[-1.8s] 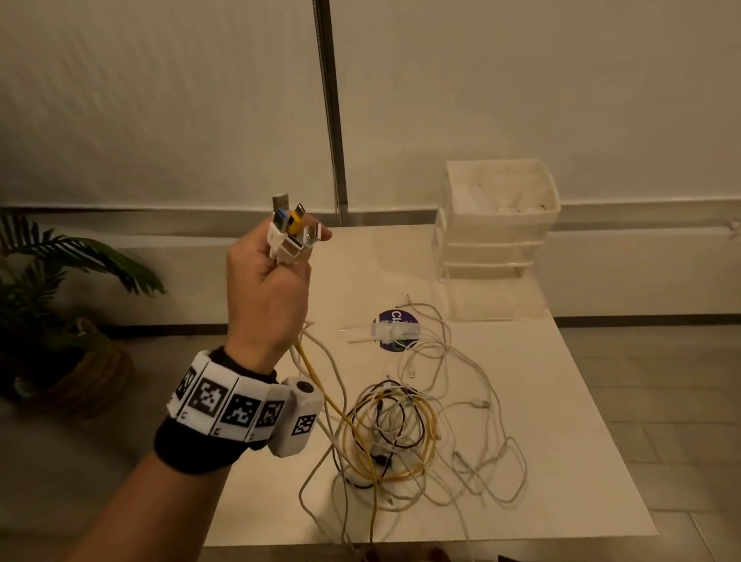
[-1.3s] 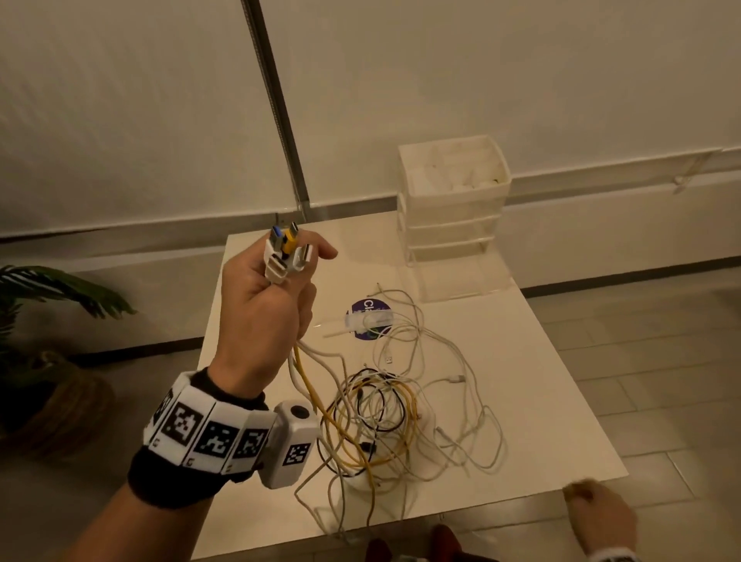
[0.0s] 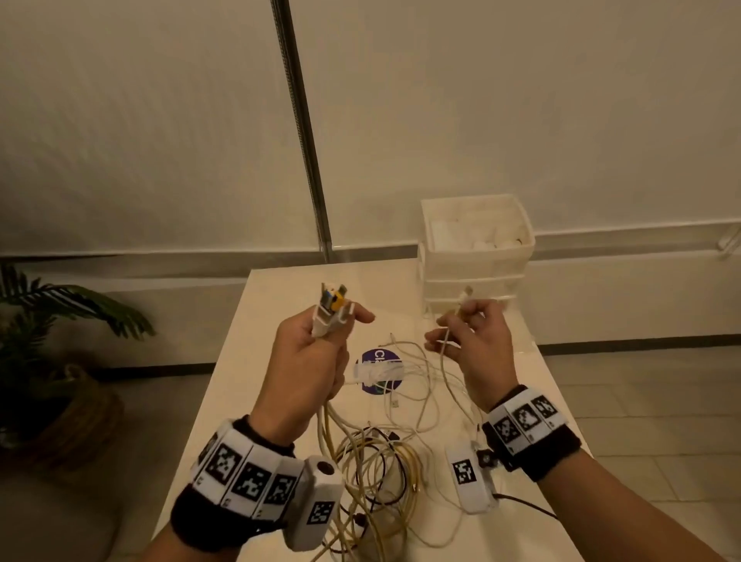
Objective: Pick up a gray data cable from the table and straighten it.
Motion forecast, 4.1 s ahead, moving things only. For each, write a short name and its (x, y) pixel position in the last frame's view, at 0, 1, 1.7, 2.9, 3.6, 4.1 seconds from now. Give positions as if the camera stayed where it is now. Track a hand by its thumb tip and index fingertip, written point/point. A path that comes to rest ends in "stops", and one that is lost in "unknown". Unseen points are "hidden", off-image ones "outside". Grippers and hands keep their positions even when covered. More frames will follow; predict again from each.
bundle of USB data cables: (331, 315) (286, 282) (361, 350) (383, 350) (389, 350) (236, 248)
gray data cable: (446, 365) (324, 337) (401, 385) (418, 405) (417, 404) (392, 327)
left hand: (348, 309)/(369, 321) (303, 269)/(333, 301) (376, 363)/(378, 384) (368, 357)/(379, 371) (368, 354)/(404, 325) (233, 263)/(252, 272)
right hand: (450, 318)/(462, 311) (343, 346)/(328, 345) (392, 344)/(404, 374) (404, 350)/(408, 377) (411, 329)/(402, 352) (425, 343)/(415, 365)

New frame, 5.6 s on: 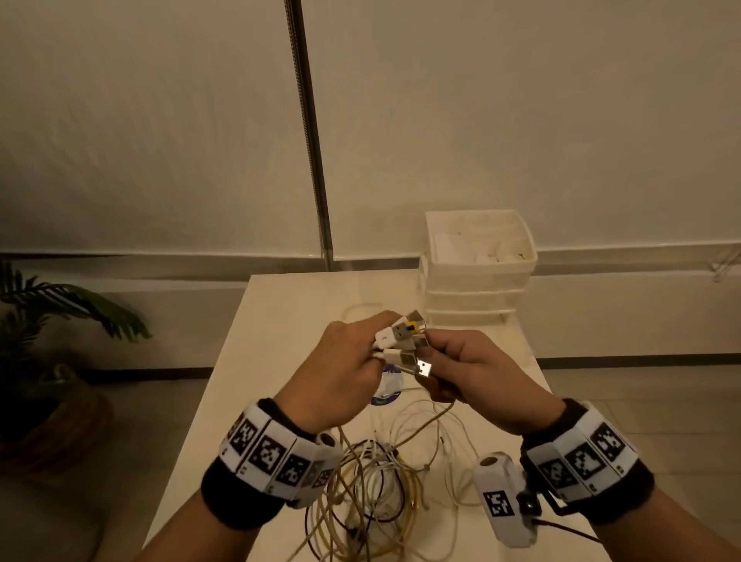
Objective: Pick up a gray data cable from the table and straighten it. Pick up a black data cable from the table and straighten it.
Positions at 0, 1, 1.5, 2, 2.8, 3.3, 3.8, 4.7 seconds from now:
bundle of USB data cables: (398, 345) hidden hidden hidden (161, 414) (240, 342) (372, 308) (85, 280)
gray data cable: (457, 435) (457, 435) (457, 435) (457, 435) (405, 423) (454, 387) (386, 389) (339, 386)

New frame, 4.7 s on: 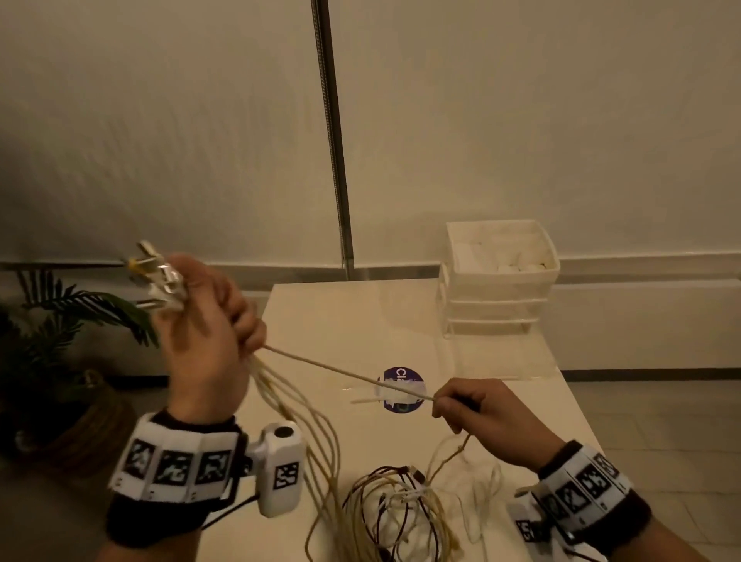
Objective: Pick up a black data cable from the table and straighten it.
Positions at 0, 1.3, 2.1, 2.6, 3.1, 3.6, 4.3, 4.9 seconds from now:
bundle of USB data cables: (162, 284) (297, 310) (347, 321) (289, 304) (398, 315) (201, 250) (381, 308) (283, 266)
gray data cable: (388, 385) (428, 403) (419, 351) (411, 330) (455, 380) (361, 302) (452, 349) (379, 312)
black data cable: (394, 510) (394, 510) (394, 510) (394, 510) (394, 510) (427, 398) (413, 407) (427, 425)
yellow data cable: (399, 519) (399, 519) (399, 519) (399, 519) (399, 519) (439, 445) (432, 436) (445, 444)
left hand: (195, 253)/(227, 305) (315, 296)/(354, 340) (367, 326)/(376, 329) (299, 302)/(306, 302) (384, 315)/(400, 330) (216, 255)/(231, 261) (385, 302)/(403, 297) (288, 257)/(303, 273)
right hand: (436, 403)/(434, 420) (436, 390)/(448, 409) (429, 353)/(427, 373) (449, 339)/(446, 359) (421, 319)/(421, 340) (435, 323)/(432, 343) (421, 288)/(417, 310) (429, 340)/(423, 355)

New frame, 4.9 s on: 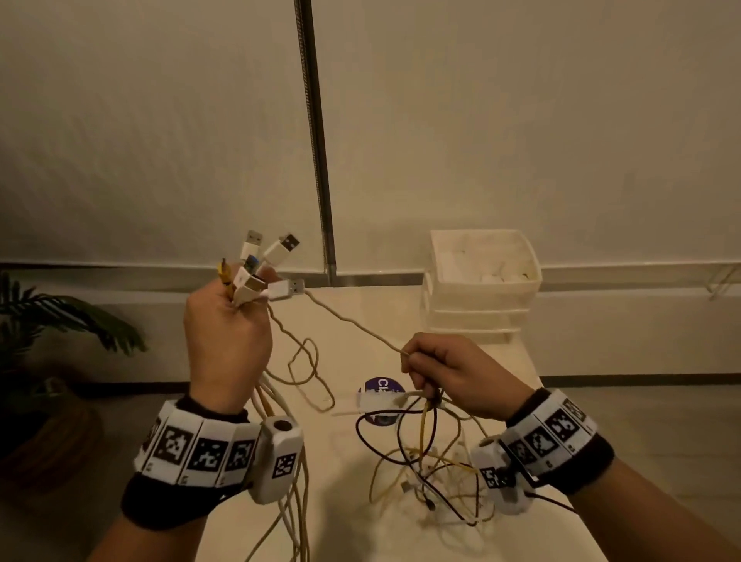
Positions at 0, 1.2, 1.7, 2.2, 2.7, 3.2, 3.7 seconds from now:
bundle of USB data cables: (255, 280) (299, 306) (316, 315) (315, 315) (305, 313) (309, 316) (296, 309)
gray data cable: (359, 327) (394, 311) (410, 293) (408, 311) (396, 313) (394, 333) (405, 298)
black data cable: (408, 446) (396, 426) (395, 438) (390, 436) (409, 461) (432, 464) (400, 537)
yellow data cable: (426, 469) (416, 466) (380, 479) (387, 495) (392, 513) stops
left hand: (261, 271)/(277, 288) (302, 302)/(317, 319) (312, 315)/(328, 331) (312, 314)/(318, 335) (303, 312)/(313, 333) (304, 317)/(313, 337) (286, 313)/(295, 336)
right hand: (411, 358)/(405, 374) (454, 332)/(444, 346) (461, 321)/(451, 334) (439, 364)/(424, 363) (462, 326)/(437, 310) (470, 361)/(427, 329) (471, 338)/(444, 320)

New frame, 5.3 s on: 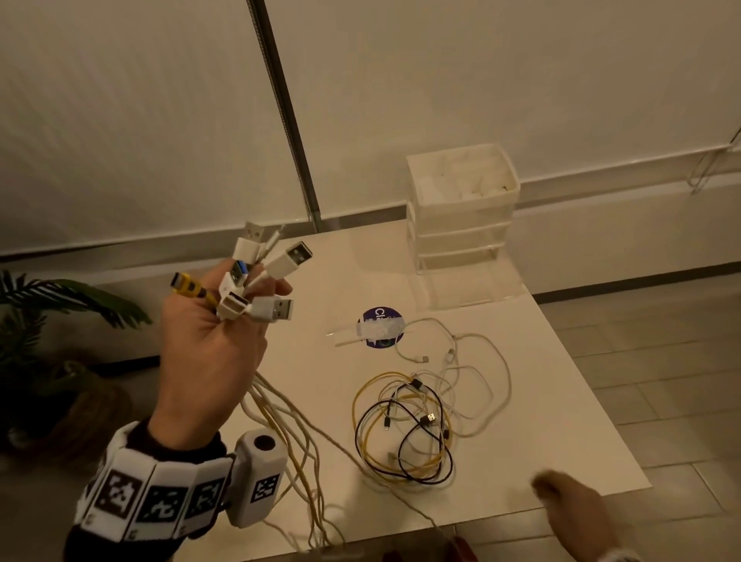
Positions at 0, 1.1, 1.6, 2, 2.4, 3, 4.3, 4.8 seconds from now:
bundle of USB data cables: hidden (304, 271) (316, 235) (341, 231) (171, 218) (362, 288) (337, 275) (254, 227)
black data cable: (405, 438) (406, 346) (413, 293) (377, 293) (324, 262) (366, 335) (357, 221) (356, 237)

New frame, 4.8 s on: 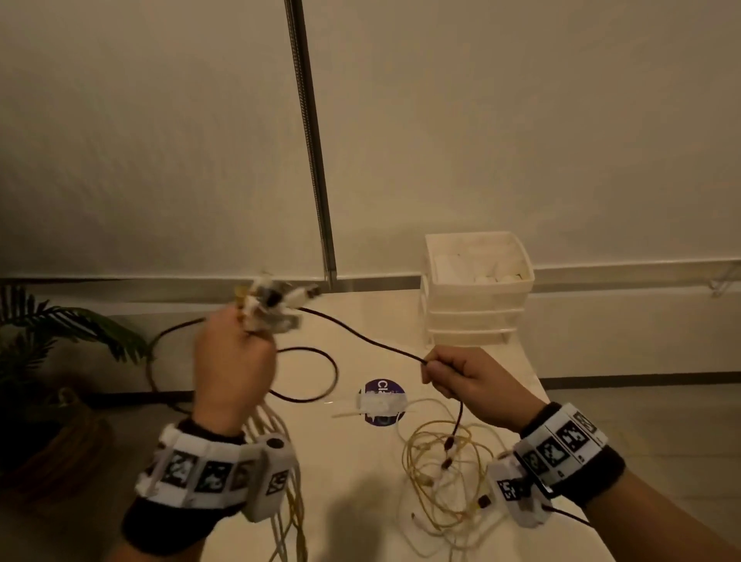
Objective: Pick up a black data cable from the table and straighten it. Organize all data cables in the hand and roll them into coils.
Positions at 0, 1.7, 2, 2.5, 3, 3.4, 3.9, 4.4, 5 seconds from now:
bundle of USB data cables: (269, 308) hidden (231, 413) (249, 408) (255, 374) (326, 335) (333, 346) (307, 346) (279, 367)
black data cable: (365, 338) hidden outside (320, 539) (311, 492) (345, 455) (340, 484) (338, 501) (284, 558)
white data cable: (452, 487) (452, 487) (452, 487) (467, 454) (456, 395) (381, 337) (352, 358) (334, 382) (363, 443)

